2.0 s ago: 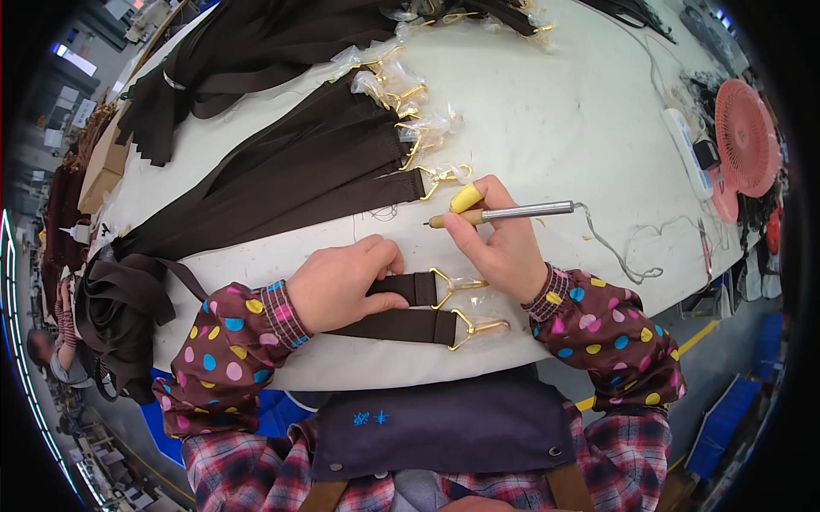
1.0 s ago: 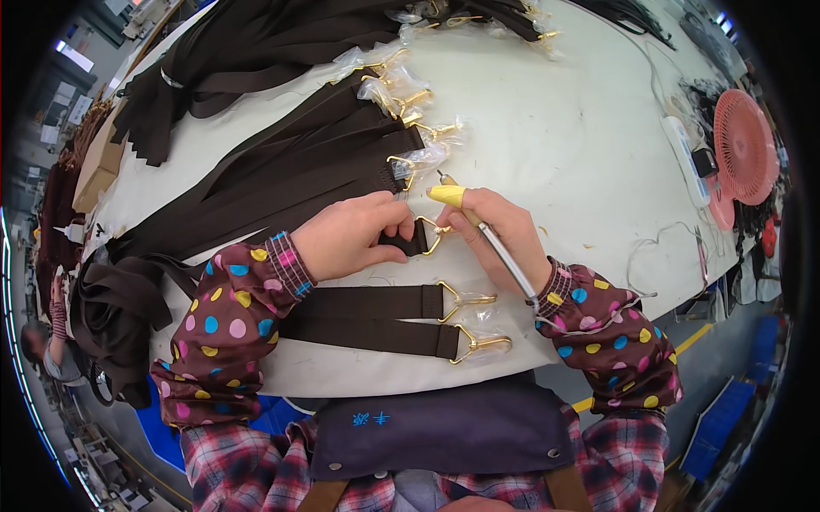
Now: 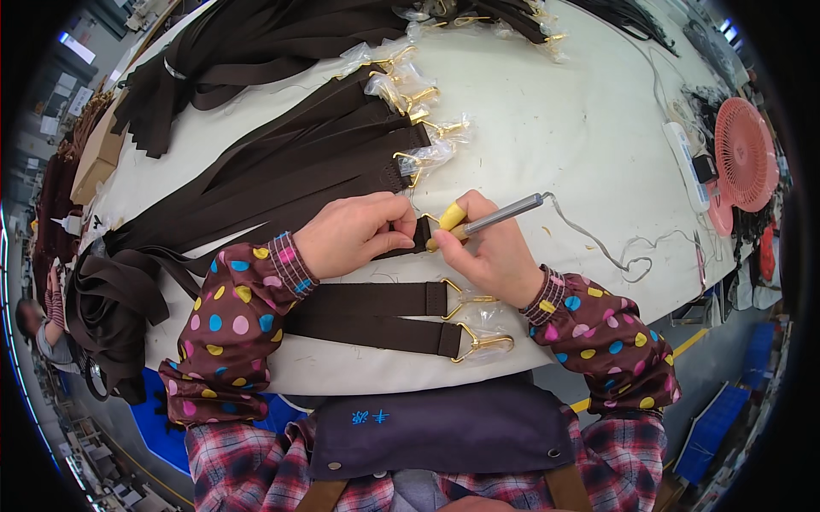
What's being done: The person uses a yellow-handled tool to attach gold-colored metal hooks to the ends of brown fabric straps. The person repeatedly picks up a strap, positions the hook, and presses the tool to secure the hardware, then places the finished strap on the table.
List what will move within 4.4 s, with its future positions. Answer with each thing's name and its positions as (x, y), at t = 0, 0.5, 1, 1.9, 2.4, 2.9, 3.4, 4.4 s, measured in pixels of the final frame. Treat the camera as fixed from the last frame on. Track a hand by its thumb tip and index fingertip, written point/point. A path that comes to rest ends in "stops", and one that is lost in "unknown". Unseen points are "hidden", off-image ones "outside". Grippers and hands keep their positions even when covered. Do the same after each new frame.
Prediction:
brown strap with gold hook: (419, 236) (419, 236) (418, 236) (399, 244) (398, 242) (399, 241) (399, 241) hidden
left hand: (407, 244)/(401, 233) (406, 243)/(401, 233) (405, 252)/(400, 238) (406, 231)/(398, 222) (401, 216)/(393, 211) stops
right hand: (437, 237)/(450, 226) (437, 237)/(449, 226) (429, 242)/(449, 226) (432, 237)/(445, 223) (433, 219)/(448, 208) stops

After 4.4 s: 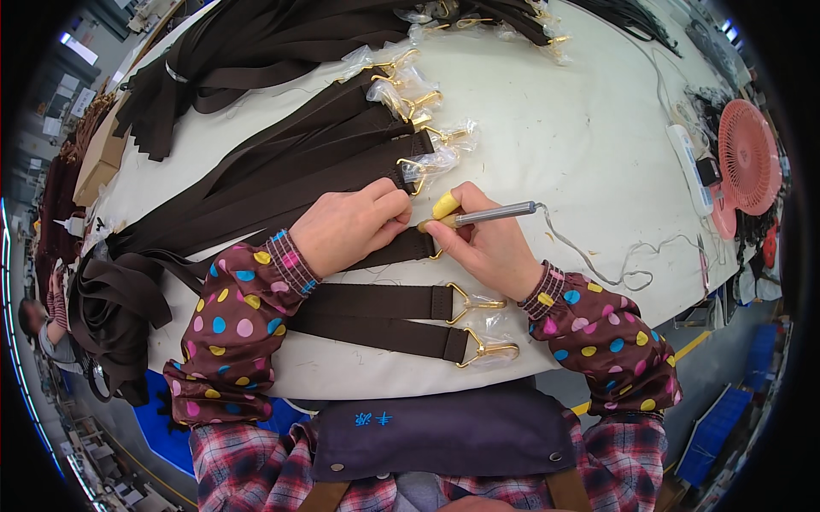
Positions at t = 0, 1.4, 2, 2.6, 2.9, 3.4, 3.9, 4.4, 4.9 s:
yellow-handled corded heat tool: hidden (502, 222) (495, 227) (507, 221) (502, 225) (483, 231) (481, 232) (479, 232) (497, 235)

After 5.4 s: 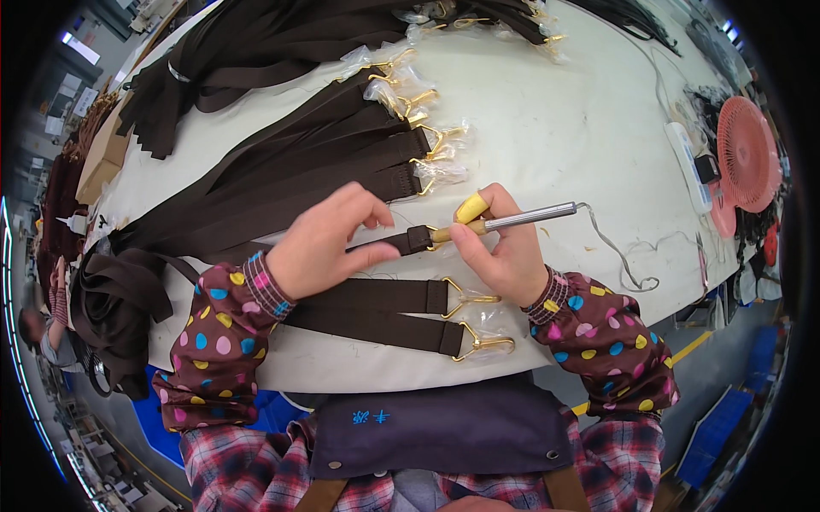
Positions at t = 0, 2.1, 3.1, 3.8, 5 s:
yellow-handled corded heat tool: (505, 221) (478, 217) (471, 210) (476, 206) (501, 243)
brown strap with gold hook: (400, 243) (393, 256) (395, 252) (395, 251) (371, 279)
left hand: (391, 254)/(385, 225) (401, 243)/(400, 236) (398, 227)/(387, 223) (392, 230)/(391, 216) (320, 293)/(322, 276)
right hand: (452, 231)/(464, 223) (426, 238)/(441, 224) (421, 226)/(435, 215) (425, 222)/(440, 211) (460, 233)/(454, 223)

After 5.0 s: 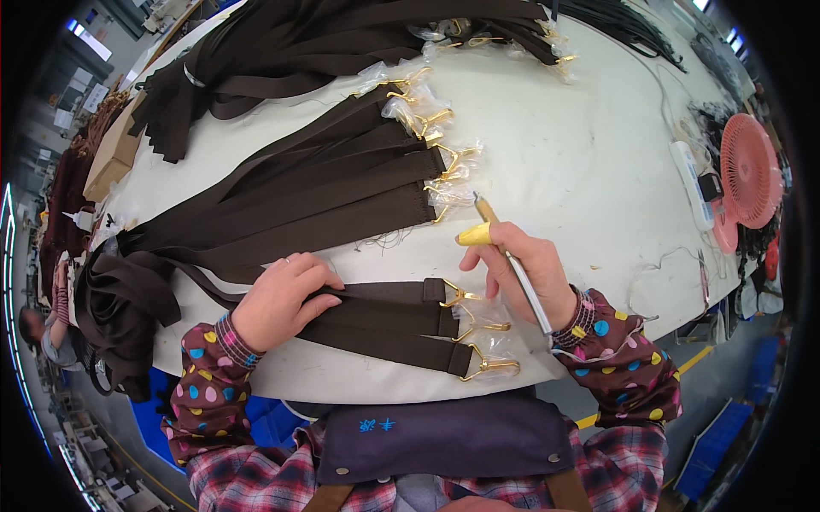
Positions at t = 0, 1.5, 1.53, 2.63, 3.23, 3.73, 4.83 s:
yellow-handled corded heat tool: (512, 261) (494, 216) (494, 216) (521, 207) (502, 217) stops
brown strap with gold hook: (384, 293) (385, 324) stops
brown strap with gold hook: (388, 214) (430, 241) stops
left hand: (334, 305)/(337, 288) (430, 261)/(431, 226) (433, 261)/(435, 229) (431, 254)/(425, 242) (426, 245)/(414, 237) (426, 242)/(416, 235) (417, 248)/(414, 239)
right hand: (474, 251)/(468, 241) (475, 210)/(481, 195) (474, 209)/(480, 193) (472, 213)/(479, 210) (454, 232)/(470, 224) stops

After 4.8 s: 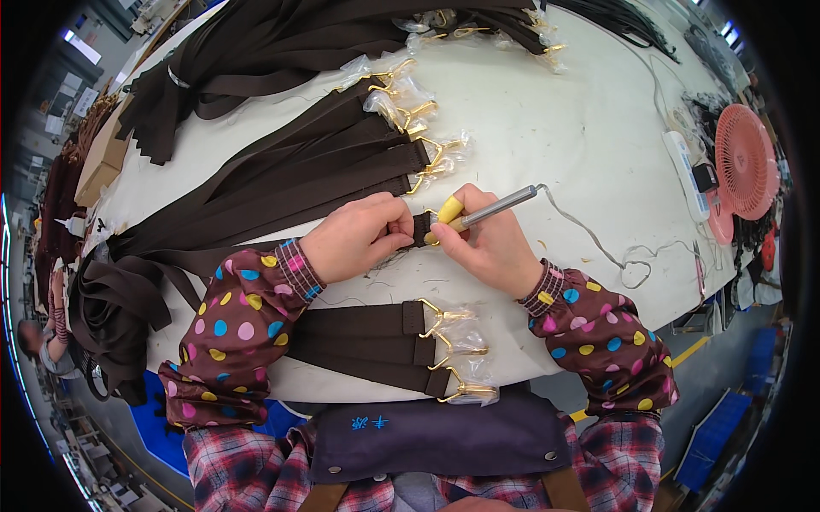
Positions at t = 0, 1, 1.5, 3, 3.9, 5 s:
yellow-handled corded heat tool: (484, 212) (484, 199) (482, 200) (481, 195) (478, 198) (496, 235)
left hand: (404, 243)/(401, 234) (405, 209)/(394, 209) unknown
right hand: (437, 228)/(451, 220) (437, 209)/(453, 201) (436, 209)/(450, 203) (435, 206)/(450, 201) (432, 210)/(446, 204) (459, 223)/(461, 204)

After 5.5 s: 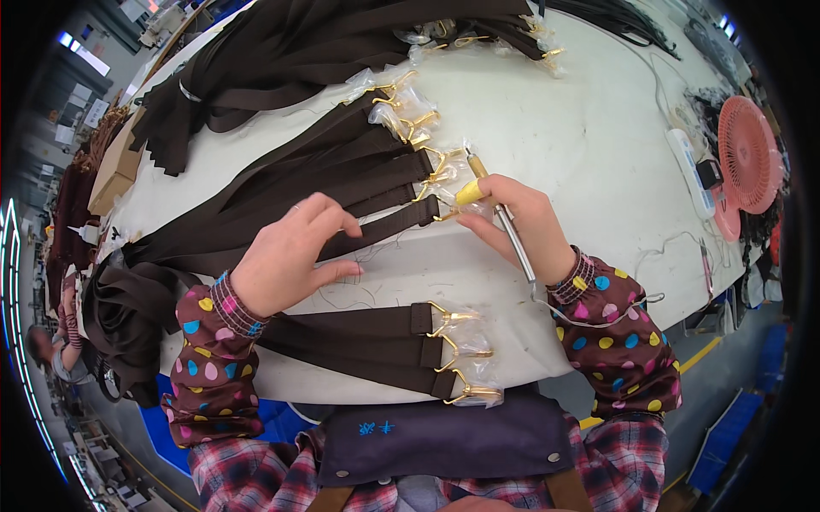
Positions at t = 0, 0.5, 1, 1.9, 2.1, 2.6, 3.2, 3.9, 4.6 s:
yellow-handled corded heat tool: (504, 215) (487, 225) (488, 219) (483, 208) (482, 210) (481, 210) (483, 200) (486, 200) (484, 207)
brown strap with gold hook: (389, 224) (397, 246) (408, 238) (417, 234) (418, 234) (418, 234) (412, 238) (420, 235) (415, 243)
left hand: (357, 267)/(353, 242) (367, 244)/(371, 229) (407, 261)/(404, 234) (404, 250)/(401, 241) (405, 250)/(399, 243) (406, 249)/(398, 242) (401, 216)/(395, 217) (407, 252)/(403, 240) (416, 238)/(415, 230)
right hand: (465, 222)/(471, 198) (460, 229)/(466, 206) (465, 224)/(468, 201) (435, 230)/(449, 221) (436, 230)/(450, 220) (436, 230)/(450, 220) (435, 214)/(449, 205) (437, 212)/(452, 206) (439, 225)/(451, 219)

